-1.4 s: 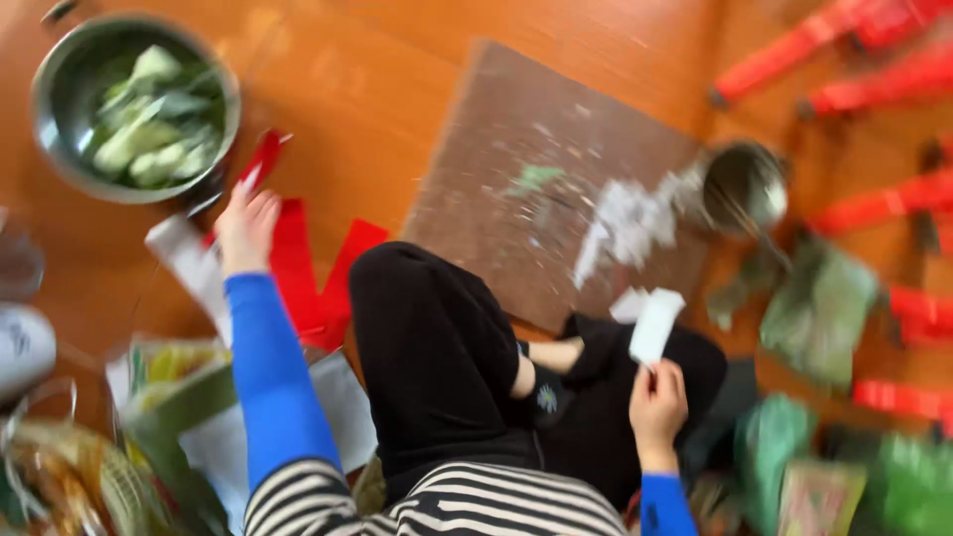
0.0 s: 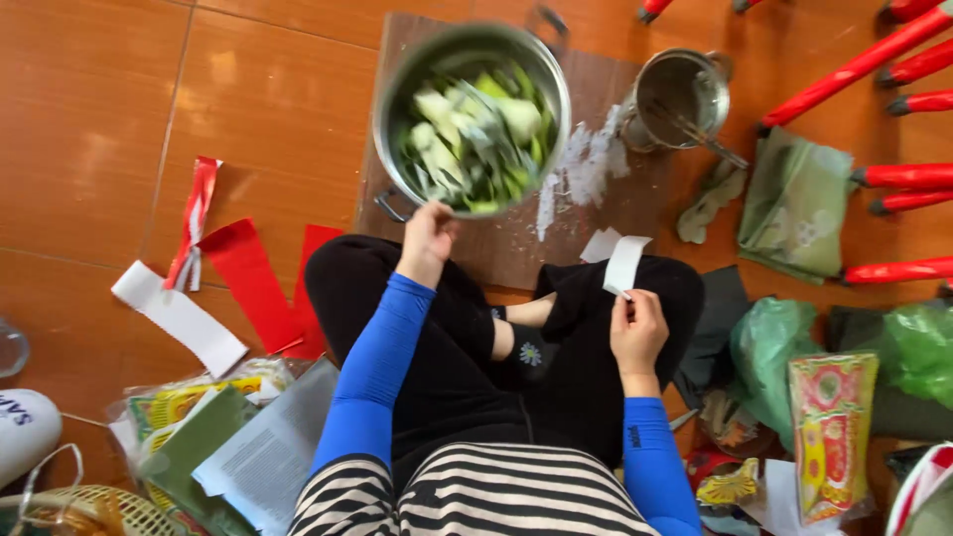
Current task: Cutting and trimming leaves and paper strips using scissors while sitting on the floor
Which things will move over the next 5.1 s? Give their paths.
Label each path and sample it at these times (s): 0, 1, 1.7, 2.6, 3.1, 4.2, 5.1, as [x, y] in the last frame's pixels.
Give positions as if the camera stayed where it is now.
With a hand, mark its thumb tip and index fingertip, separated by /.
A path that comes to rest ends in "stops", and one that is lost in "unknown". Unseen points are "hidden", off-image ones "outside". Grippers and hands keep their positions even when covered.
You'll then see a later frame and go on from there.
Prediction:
steel pot of green leaf scraps: [471, 121] [518, 170] stops
white paper strip: [624, 265] [493, 250] [481, 205] [475, 197] [487, 208] [487, 211] [500, 208]
red-handled scissors: [671, 413] [671, 413] [696, 378] [540, 311] [503, 260] [505, 254] [509, 250]
left hand: [449, 208]/[440, 205] [491, 220]/[494, 212] [471, 209]/[473, 203] [469, 200]/[462, 199] [487, 215]/[479, 213] [492, 216]/[483, 223] [509, 242]/[500, 239]
right hand: [621, 294]/[623, 295] [519, 313]/[504, 308] [718, 332]/[719, 323] [533, 338]/[527, 321] [490, 270]/[486, 268] [491, 275]/[489, 268] [523, 259]/[513, 235]

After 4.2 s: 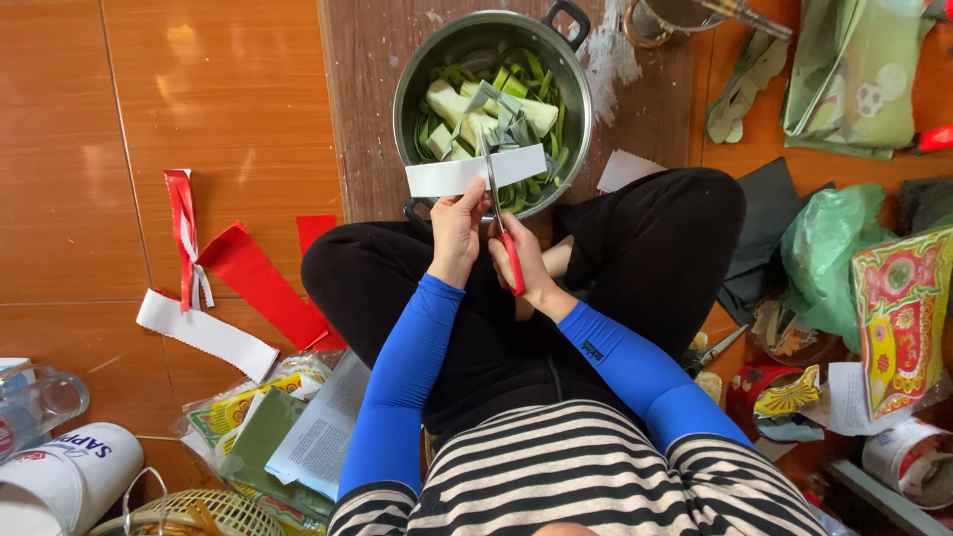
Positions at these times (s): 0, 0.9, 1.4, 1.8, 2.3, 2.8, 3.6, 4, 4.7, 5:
white paper strip: [475, 171] [487, 167] [446, 151] [453, 158] [449, 153] [439, 154] [448, 158] [447, 162] [458, 178] [459, 177]
red-handled scissors: [499, 220] [497, 222] [515, 233] [509, 232] [528, 192] [486, 222] [489, 226] [491, 225] [494, 220] [499, 219]
left hand: [481, 177]/[473, 185] [503, 204]/[493, 202] [457, 173]/[460, 175] [463, 176]/[469, 182] [461, 174]/[465, 179] [450, 173]/[456, 180] [467, 173]/[465, 179] [467, 173]/[464, 176] [483, 174]/[477, 184] [482, 171]/[476, 182]
right hand: [491, 242]/[487, 235] [520, 222]/[504, 198] [505, 245]/[501, 233] [495, 234]/[499, 222] [502, 200]/[512, 193] [473, 238]/[479, 227] [494, 249]/[490, 237] [494, 250]/[490, 240] [478, 241]/[477, 235] [488, 237]/[487, 233]

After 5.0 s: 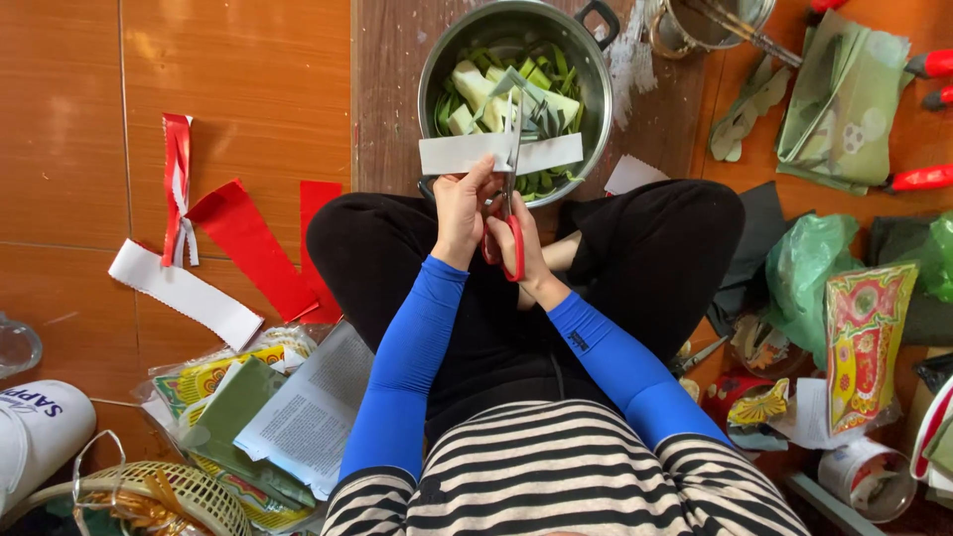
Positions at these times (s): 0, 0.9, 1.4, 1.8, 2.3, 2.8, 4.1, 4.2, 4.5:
white paper strip: [466, 153] [467, 134] [476, 129] [488, 120] [492, 138] [490, 142] [496, 162] stops
left hand: [490, 150]/[482, 161] [492, 152]/[488, 154] [498, 154]/[491, 153] [485, 148]/[469, 130] [488, 165]/[482, 158] [483, 155]/[480, 155] [484, 150]/[481, 159] [485, 148]/[483, 158] [481, 140]/[483, 145]

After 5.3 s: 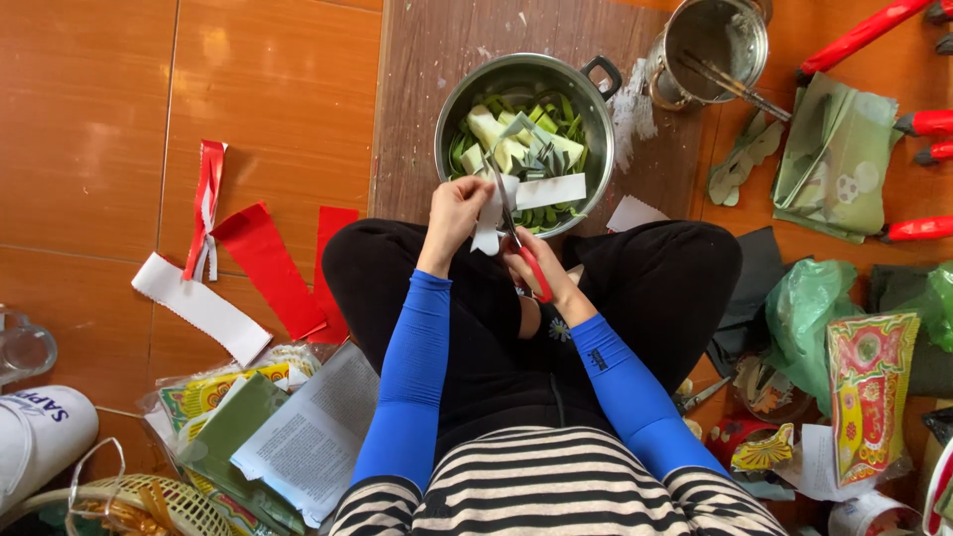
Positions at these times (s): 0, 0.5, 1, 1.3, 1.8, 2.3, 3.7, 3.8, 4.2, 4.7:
white paper strip: [494, 213] [493, 217] [511, 216] [510, 216] [474, 229] [469, 234] [475, 199] [476, 201] stops
left hand: [489, 188]/[494, 194] [494, 191]/[494, 197] [505, 190]/[499, 194] [508, 190]/[501, 192] [502, 203]/[503, 200] [501, 213]/[505, 208] [482, 179]/[475, 173] [483, 184]/[472, 167] [487, 188]/[471, 167] [489, 187]/[480, 172]
right hand: [508, 257]/[500, 251] [512, 255]/[504, 248] [506, 252]/[501, 240] [506, 250]/[504, 244] [513, 258]/[513, 240] [515, 263]/[512, 256] [493, 242]/[485, 234] [490, 246]/[484, 234] [489, 242]/[489, 238] [491, 249]/[486, 241]

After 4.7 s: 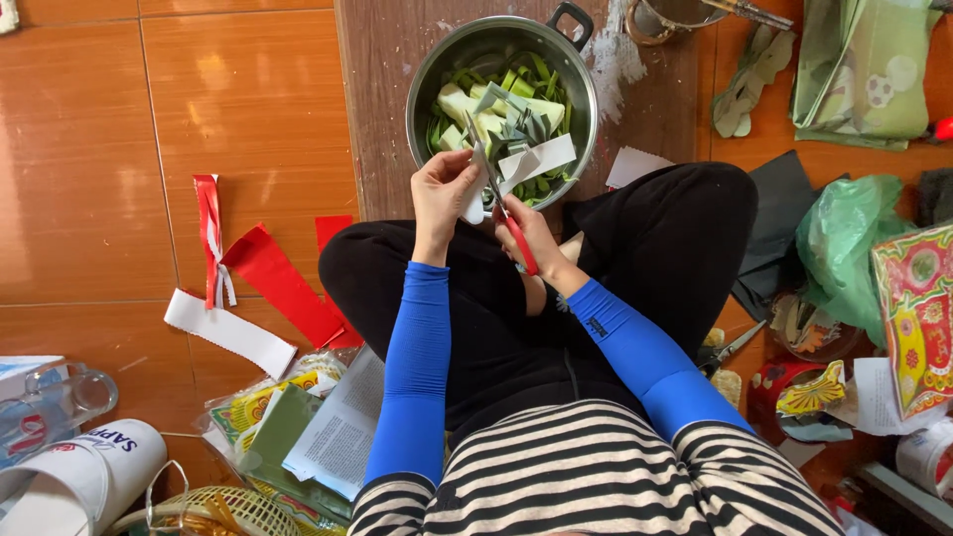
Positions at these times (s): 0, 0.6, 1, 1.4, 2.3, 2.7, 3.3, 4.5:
white paper strip: [475, 188] [471, 186] [470, 191] [471, 193] [477, 178] [495, 203] [485, 190] [466, 186]
red-handled scissors: [500, 205] [503, 207] [499, 207] [500, 206] [505, 207] [525, 162] [520, 167] [494, 210]
left hand: [484, 164]/[473, 151] [480, 166]/[469, 153] [481, 172]/[473, 159] [485, 174]/[476, 159] [480, 164]/[465, 152] [500, 188]/[490, 170] [488, 166]/[478, 151] [467, 164]/[454, 149]
right hand: [498, 228]/[491, 220] [495, 226]/[488, 211] [496, 226]/[490, 214] [500, 228]/[494, 219] [498, 230]/[493, 208] [492, 187]/[507, 163] [498, 190]/[505, 167] [489, 227]/[485, 214]

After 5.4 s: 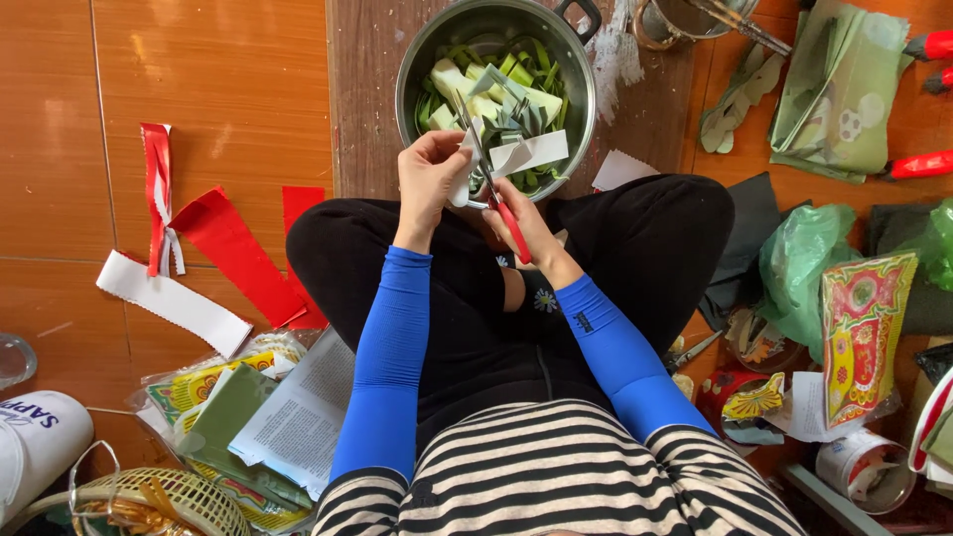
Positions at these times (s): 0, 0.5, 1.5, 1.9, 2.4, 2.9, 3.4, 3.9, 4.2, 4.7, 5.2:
white paper strip: [466, 170] [468, 168] [469, 158] [465, 157] [465, 160] [467, 152] [468, 154] [464, 156] [465, 155] [479, 130] [466, 110]
left hand: [473, 151]/[465, 135] [478, 151]/[470, 134] [475, 139]/[462, 130] [470, 146]/[459, 129] [473, 148]/[462, 131] [466, 143]/[450, 124] [469, 146]/[451, 126] [463, 146]/[446, 119] [464, 150]/[449, 120] [473, 156]/[466, 160] [464, 141]/[463, 146]

